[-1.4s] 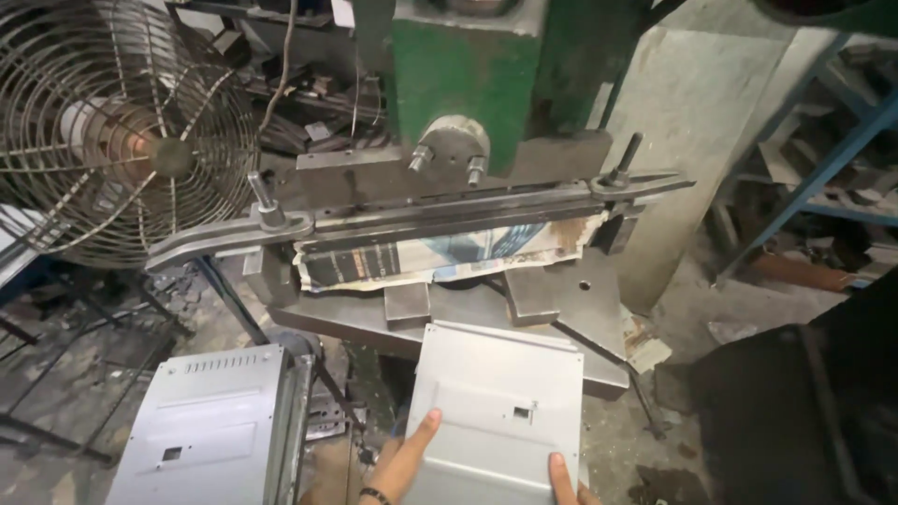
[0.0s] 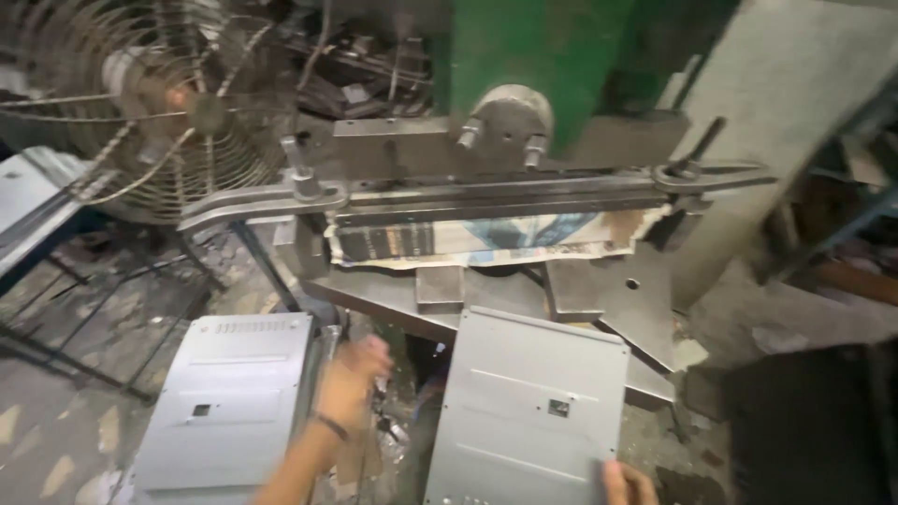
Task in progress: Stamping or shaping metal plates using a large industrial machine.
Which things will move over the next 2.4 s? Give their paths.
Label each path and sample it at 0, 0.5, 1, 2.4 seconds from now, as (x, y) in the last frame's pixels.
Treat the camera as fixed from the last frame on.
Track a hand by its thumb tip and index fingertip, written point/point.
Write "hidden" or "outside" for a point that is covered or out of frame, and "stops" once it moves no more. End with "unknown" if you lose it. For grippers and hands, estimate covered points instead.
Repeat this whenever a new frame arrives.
grey metal plate with square cutout and vent slots: (229, 407) (254, 439) (246, 463) (587, 282)
left hand: (373, 351)/(381, 357) (245, 459)/(185, 474) (134, 493)/(144, 487) (491, 325)/(493, 315)

